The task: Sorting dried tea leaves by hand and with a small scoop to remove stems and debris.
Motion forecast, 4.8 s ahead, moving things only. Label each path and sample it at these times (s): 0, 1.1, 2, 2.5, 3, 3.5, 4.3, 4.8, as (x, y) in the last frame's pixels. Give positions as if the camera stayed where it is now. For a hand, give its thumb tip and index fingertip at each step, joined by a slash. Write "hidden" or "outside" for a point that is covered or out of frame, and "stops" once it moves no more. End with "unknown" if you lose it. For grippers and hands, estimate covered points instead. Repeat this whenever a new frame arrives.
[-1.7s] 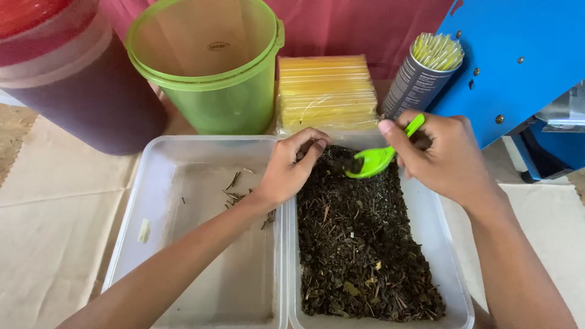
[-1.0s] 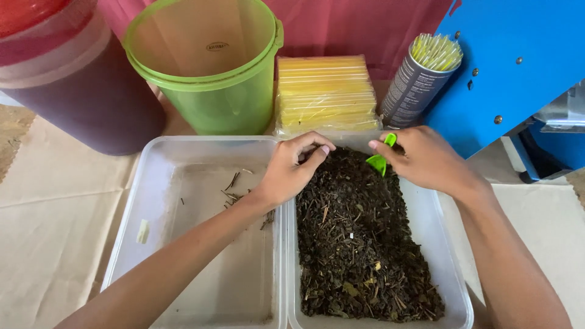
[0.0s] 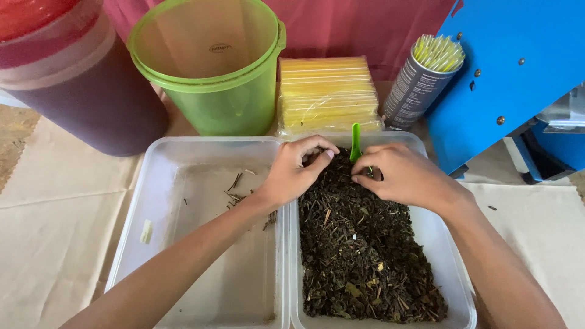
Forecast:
small bunch of tea stems: hidden (336, 161) (330, 149) (329, 150) (332, 151) (333, 153) stops
left hand: (332, 150)/(341, 148) (338, 165)/(346, 161) (330, 147)/(334, 145) (330, 154)/(335, 151) (331, 155)/(336, 152) (332, 152)/(338, 149) (332, 155)/(339, 154) (331, 160)/(337, 159)
right hand: (354, 177)/(352, 177) (348, 159)/(344, 157) (342, 179)/(334, 167) (358, 169)/(348, 157) (363, 214)/(350, 209) (359, 180)/(357, 182) (386, 217)/(381, 218) (361, 189)/(360, 184)

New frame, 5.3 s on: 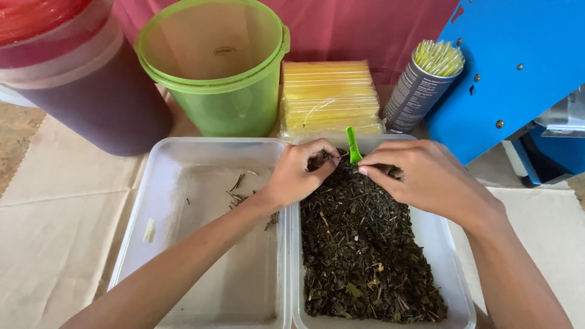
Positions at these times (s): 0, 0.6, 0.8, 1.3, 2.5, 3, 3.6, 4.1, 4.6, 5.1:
right hand: (365, 172)/(359, 170) (366, 171)/(358, 167) (368, 171)/(358, 169) (368, 166)/(358, 164) (360, 169)/(340, 153) (359, 163)/(342, 158) (360, 167)/(349, 166) (363, 161)/(351, 164) (362, 163)/(351, 167) (364, 161)/(359, 165)

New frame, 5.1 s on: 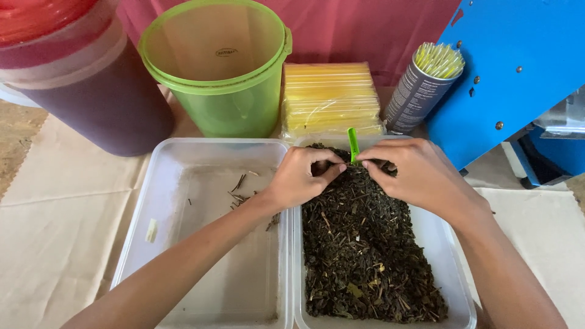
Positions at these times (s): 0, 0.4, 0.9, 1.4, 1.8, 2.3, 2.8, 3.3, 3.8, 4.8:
right hand: (366, 162)/(360, 166) (365, 163)/(362, 164) (361, 165)/(362, 163) (360, 165)/(360, 167) (376, 168)/(367, 163) (365, 185)/(352, 181) (366, 179)/(354, 178) (368, 170)/(363, 174) (366, 173)/(369, 177) (360, 165)/(362, 165)

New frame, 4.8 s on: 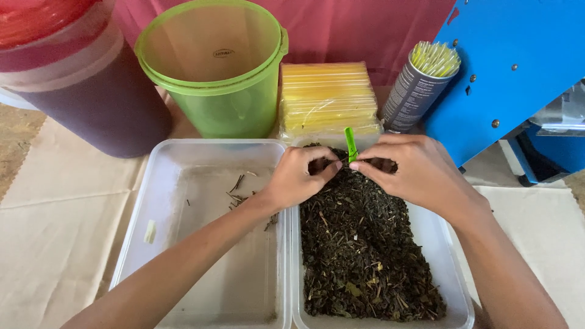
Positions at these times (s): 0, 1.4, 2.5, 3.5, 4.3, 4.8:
right hand: (356, 164)/(359, 164) (357, 209)/(341, 184) (360, 186)/(340, 181) (357, 184)/(341, 182) (358, 187)/(341, 176) (351, 186)/(340, 183)

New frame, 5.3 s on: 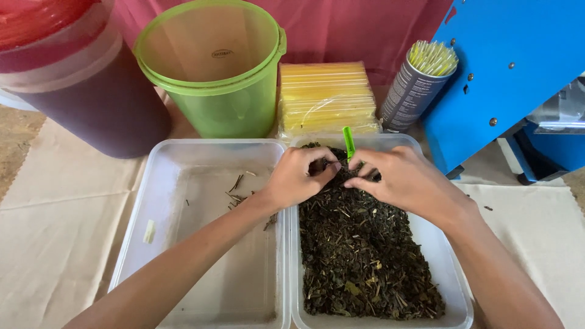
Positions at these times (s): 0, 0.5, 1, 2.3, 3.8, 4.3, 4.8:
small green plastic scoop: (351, 151) (351, 151) (351, 151) (351, 151) (359, 146) (355, 146) (358, 162)
small bunch of tea stems: (340, 164) (342, 165) (341, 163) (238, 201) (269, 213) stops
left hand: (337, 163)/(340, 167) (340, 168)/(342, 166) (339, 160)/(345, 164) (247, 189)/(250, 185) (332, 166)/(344, 167) (321, 216)/(335, 209) (335, 173)/(341, 174)
right hand: (355, 183)/(347, 169) (351, 166)/(346, 160) (352, 171)/(344, 168) (251, 191)/(257, 192) (357, 148)/(351, 139) (349, 145)/(355, 151) (343, 151)/(354, 164)

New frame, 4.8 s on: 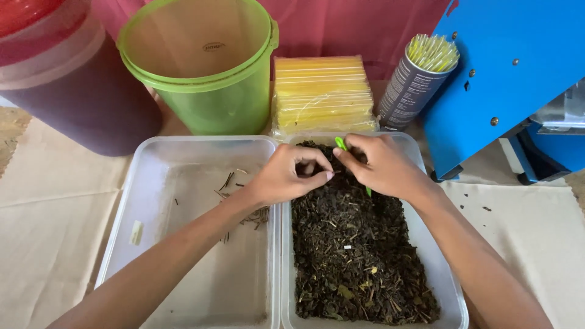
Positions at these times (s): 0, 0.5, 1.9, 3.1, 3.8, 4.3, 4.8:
small green plastic scoop: (353, 163) (360, 160) (351, 246) (431, 237) (395, 201) (394, 223) (383, 212)
right hand: (338, 151)/(349, 164) (344, 130)/(357, 143) (347, 249)/(337, 253) (432, 237)/(424, 243) (398, 204)/(395, 205) (400, 234)/(420, 226) (382, 218)/(398, 212)

